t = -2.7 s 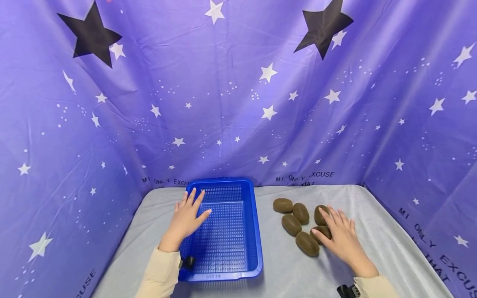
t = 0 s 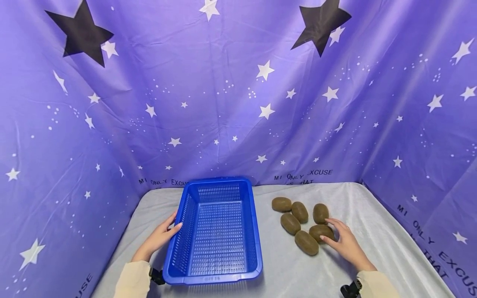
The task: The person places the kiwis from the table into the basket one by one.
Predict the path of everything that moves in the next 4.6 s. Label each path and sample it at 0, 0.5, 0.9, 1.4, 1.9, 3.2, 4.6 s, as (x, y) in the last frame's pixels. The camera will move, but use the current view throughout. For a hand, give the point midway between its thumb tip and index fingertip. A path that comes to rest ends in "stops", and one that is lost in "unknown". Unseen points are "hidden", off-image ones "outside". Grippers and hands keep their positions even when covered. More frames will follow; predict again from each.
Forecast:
brown kiwi: (321, 233) (322, 233) (322, 234) (323, 234) (323, 231) (286, 225) (247, 229)
right hand: (328, 230) (326, 233) (325, 233) (326, 236) (327, 232) (289, 227) (248, 231)

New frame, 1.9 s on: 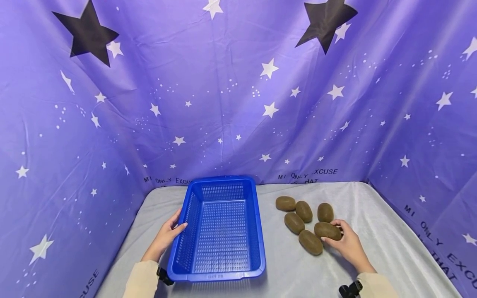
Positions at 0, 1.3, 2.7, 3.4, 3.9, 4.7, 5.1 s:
brown kiwi: (327, 231) (290, 225) (250, 228) (216, 243) stops
right hand: (331, 232) (293, 226) (251, 230) (259, 230) (271, 232) (292, 234) (302, 235)

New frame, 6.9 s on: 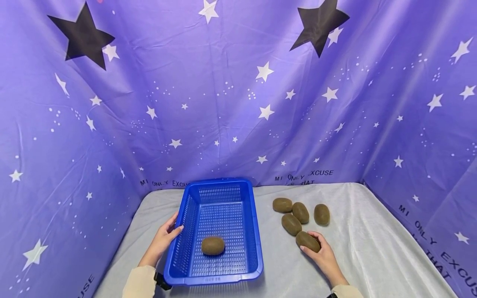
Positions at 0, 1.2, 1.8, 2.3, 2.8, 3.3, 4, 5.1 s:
brown kiwi: (308, 242) (307, 240) (302, 236) (297, 233) (287, 230) (279, 226) (264, 227) (251, 229)
right hand: (308, 241) (307, 239) (302, 236) (296, 233) (288, 230) (279, 226) (265, 227) (251, 229)

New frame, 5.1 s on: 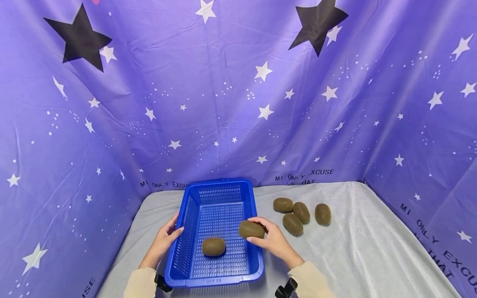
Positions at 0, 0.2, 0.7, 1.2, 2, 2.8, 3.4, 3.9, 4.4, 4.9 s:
brown kiwi: (252, 230) (250, 230) (247, 232) (247, 232) (222, 267) stops
right hand: (251, 230) (249, 230) (245, 232) (245, 233) (266, 232) (288, 226) (300, 224) stops

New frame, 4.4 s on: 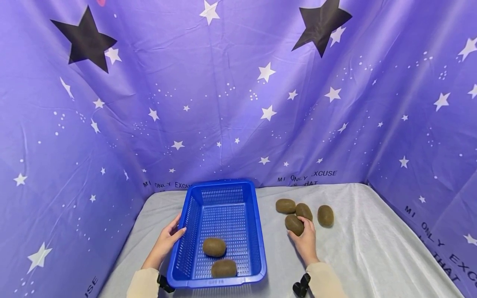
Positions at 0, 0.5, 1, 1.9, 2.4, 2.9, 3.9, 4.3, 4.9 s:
brown kiwi: (295, 225) (296, 225) (293, 224) (279, 223) (270, 225) (262, 228) (256, 229) (254, 231) (250, 233)
right hand: (298, 226) (299, 226) (296, 225) (282, 225) (273, 227) (264, 228) (258, 230) (256, 231) (253, 233)

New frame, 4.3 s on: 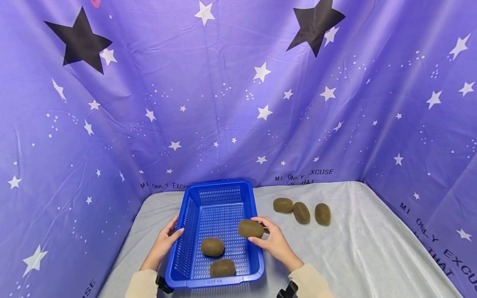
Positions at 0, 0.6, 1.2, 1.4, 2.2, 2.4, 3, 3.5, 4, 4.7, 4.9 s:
brown kiwi: (251, 229) (248, 232) (235, 219) stops
right hand: (253, 230) (251, 232) (255, 232) (257, 232) (277, 234) (283, 234) (304, 225) (320, 217) (329, 214) stops

